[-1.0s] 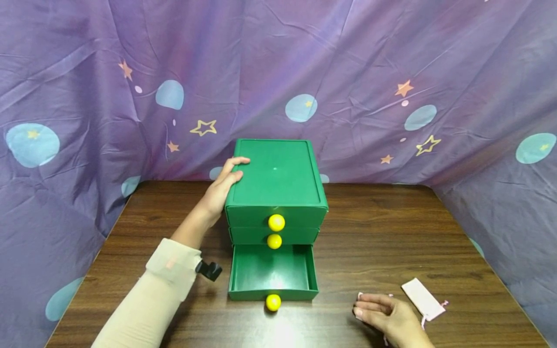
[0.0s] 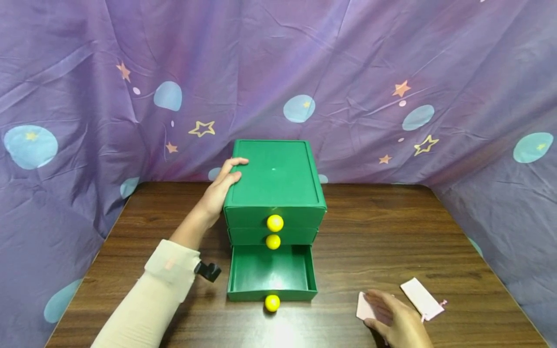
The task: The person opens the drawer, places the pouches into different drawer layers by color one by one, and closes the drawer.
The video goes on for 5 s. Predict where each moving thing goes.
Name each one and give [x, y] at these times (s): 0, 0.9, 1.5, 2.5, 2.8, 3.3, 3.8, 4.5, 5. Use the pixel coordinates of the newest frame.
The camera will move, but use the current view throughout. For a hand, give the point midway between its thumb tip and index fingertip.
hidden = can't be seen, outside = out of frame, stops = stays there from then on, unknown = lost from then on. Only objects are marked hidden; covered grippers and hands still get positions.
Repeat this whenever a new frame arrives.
pink drawstring pouch: [371, 309] [371, 314] [371, 313] [369, 307] [367, 304] [363, 299] [356, 294] [348, 288] [342, 285]
right hand: [370, 303] [368, 307] [369, 307] [366, 299] [364, 297] [360, 293] [353, 287] [344, 282] [338, 279]

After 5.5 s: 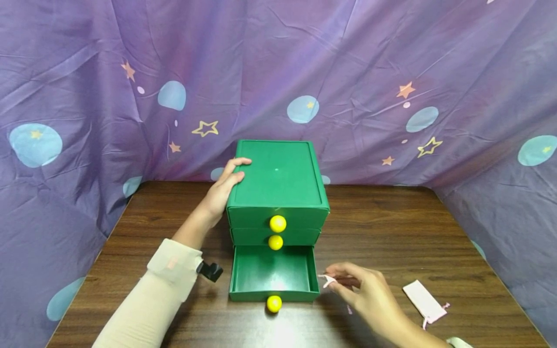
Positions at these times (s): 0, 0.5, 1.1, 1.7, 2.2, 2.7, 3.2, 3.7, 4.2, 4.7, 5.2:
pink drawstring pouch: [337, 282] [329, 280] [317, 277] [303, 273] [287, 271] [279, 270] [272, 271] [269, 275] [265, 279] stops
right hand: [333, 276] [326, 275] [313, 271] [300, 267] [286, 266] [278, 266] [273, 266] stops

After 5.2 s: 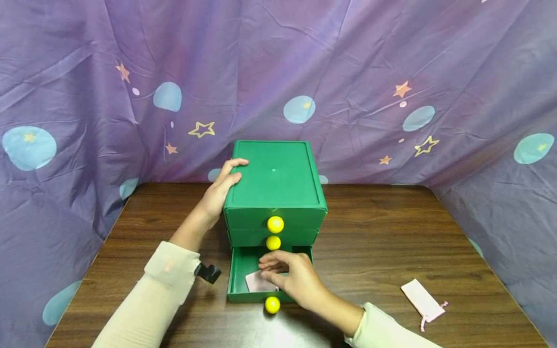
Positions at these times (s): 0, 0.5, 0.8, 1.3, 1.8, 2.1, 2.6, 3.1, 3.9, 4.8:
right hand: [270, 267] [272, 264] [275, 263] [282, 263] [289, 263] [293, 262] [298, 263] [304, 263] [316, 263] [330, 264]

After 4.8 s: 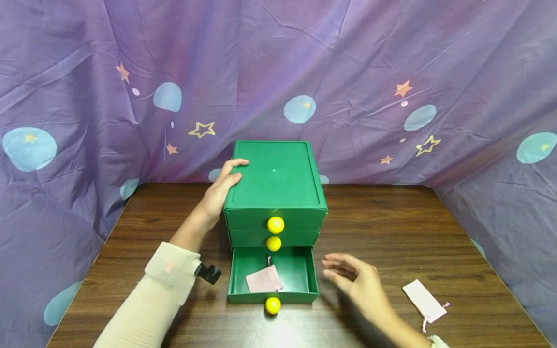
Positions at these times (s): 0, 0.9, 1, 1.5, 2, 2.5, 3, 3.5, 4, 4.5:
right hand: [331, 265] [345, 262] [347, 263] [355, 262] [364, 262] [372, 261] [380, 262] [391, 263] [399, 265] [404, 266]

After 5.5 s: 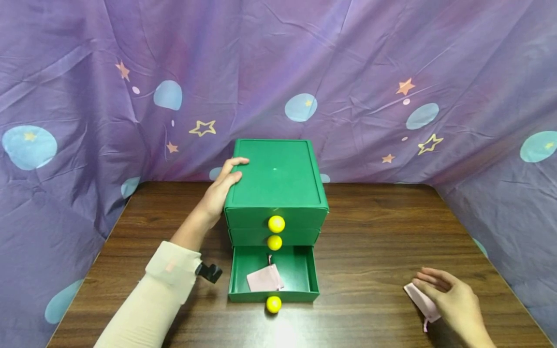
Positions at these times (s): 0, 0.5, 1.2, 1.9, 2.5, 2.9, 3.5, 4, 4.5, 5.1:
right hand: [421, 272] [425, 273] [425, 278] [422, 283] [423, 289] [420, 287] [421, 284] [420, 282] [416, 281] [411, 279]

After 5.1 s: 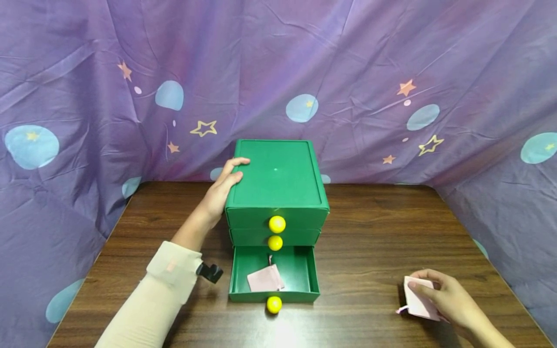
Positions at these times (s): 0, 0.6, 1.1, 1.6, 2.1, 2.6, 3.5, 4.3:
pink drawstring pouch: [421, 298] [417, 298] [410, 296] [403, 295] [397, 293] [388, 290] [375, 284] [365, 281]
right hand: [412, 280] [408, 279] [403, 278] [397, 277] [391, 274] [385, 272] [373, 269] [362, 266]

